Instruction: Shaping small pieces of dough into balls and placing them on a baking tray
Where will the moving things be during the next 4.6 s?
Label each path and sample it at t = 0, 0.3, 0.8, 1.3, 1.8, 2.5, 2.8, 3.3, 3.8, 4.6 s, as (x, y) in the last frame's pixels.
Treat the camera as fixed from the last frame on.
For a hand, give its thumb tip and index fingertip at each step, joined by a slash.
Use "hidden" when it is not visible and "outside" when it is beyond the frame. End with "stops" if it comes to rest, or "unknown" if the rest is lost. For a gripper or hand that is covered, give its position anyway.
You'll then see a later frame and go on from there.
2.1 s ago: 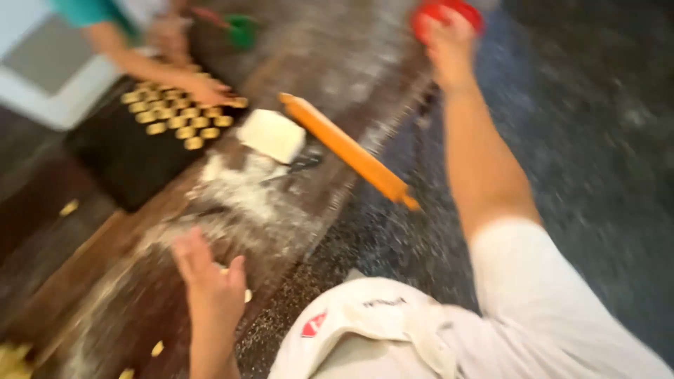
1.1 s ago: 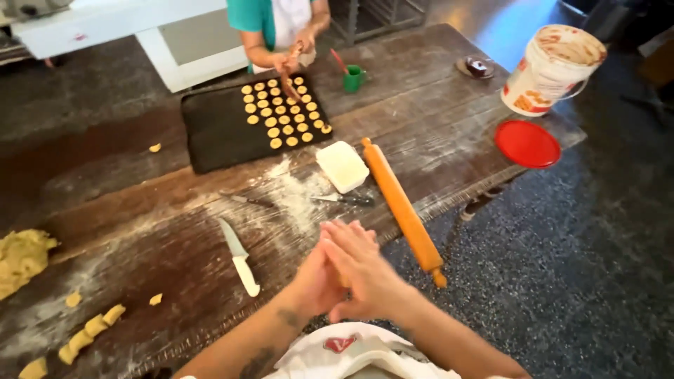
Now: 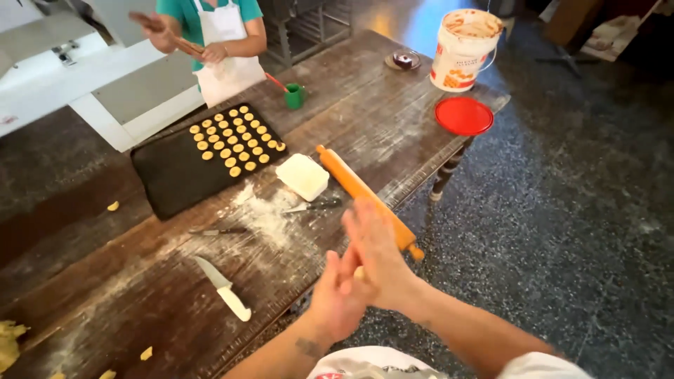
small yellow dough ball: (360, 274) (330, 298) (274, 344) outside (205, 343) (220, 339) (200, 370) hidden hidden hidden
left hand: (327, 244)/(356, 226) (272, 290)/(315, 261) (194, 322)/(248, 300) (154, 361)/(221, 328) (139, 328)/(189, 290) (194, 338)/(197, 332) (164, 376)/(172, 362) (110, 371)/(135, 343) outside/(84, 328) outside/(80, 331)
right hand: (336, 297)/(340, 231) (265, 367)/(266, 276) outside/(159, 337) outside/(133, 357) (171, 367)/(171, 334) (193, 315)/(192, 315) (192, 328)/(186, 327) outside/(113, 369) (191, 296)/(179, 276) (144, 367)/(107, 312)

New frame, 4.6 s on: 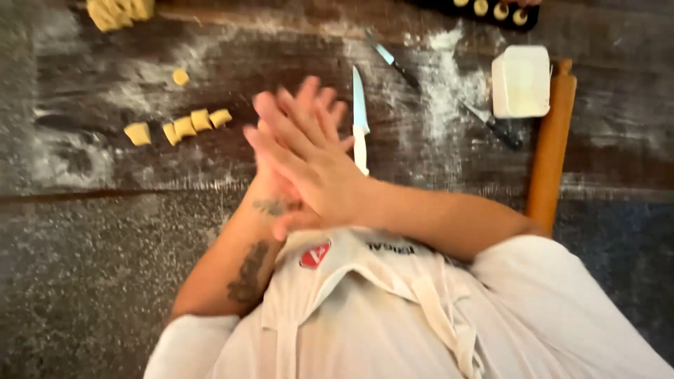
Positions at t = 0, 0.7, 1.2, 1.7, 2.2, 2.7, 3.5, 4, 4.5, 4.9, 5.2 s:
small yellow dough ball: hidden (293, 142) (291, 140) (305, 153) (294, 125) (298, 147) hidden hidden hidden (329, 115) hidden
thin dough scrap: hidden hidden hidden hidden (308, 109) hidden hidden (268, 120) stops
left hand: (265, 187)/(269, 102) (231, 99)/(305, 71) (238, 92)/(308, 71) (311, 133)/(312, 88) (297, 127)/(292, 111) (289, 135)/(287, 118) (308, 124)/(341, 58) (308, 82)/(366, 56) (303, 84)/(354, 79) (287, 75)/(353, 59) (316, 78)/(366, 71)
right hand: (293, 181)/(296, 97) (316, 200)/(294, 136) (301, 196)/(292, 141) (301, 137)/(299, 130) (311, 101)/(310, 93) (279, 128)/(271, 74) (312, 114)/(348, 35) (303, 171)/(318, 45) (311, 150)/(317, 26) (333, 163)/(334, 112) (314, 187)/(303, 79)

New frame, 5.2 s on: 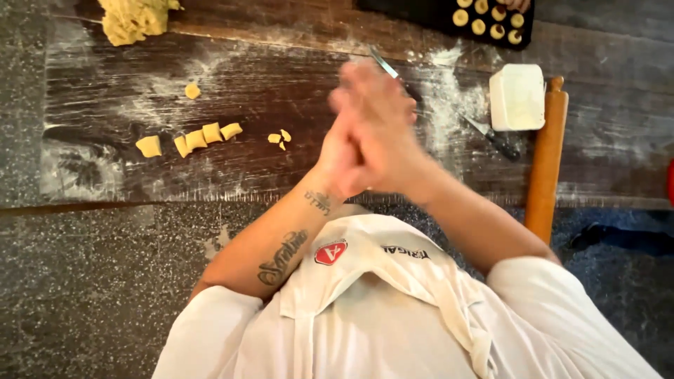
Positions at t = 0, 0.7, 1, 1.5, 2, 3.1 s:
small yellow dough ball: hidden hidden hidden (350, 142) (353, 147) (434, 39)
left hand: (341, 97)/(387, 91) (321, 114)/(366, 106) (331, 104)/(361, 86) (321, 98)/(375, 86) (311, 107)/(375, 94) (292, 123)/(319, 121)
right hand: (347, 199)/(338, 98) (321, 205)/(316, 128) (323, 177)/(322, 92) (374, 193)/(358, 141) (354, 199)/(350, 145) (437, 42)/(443, 38)

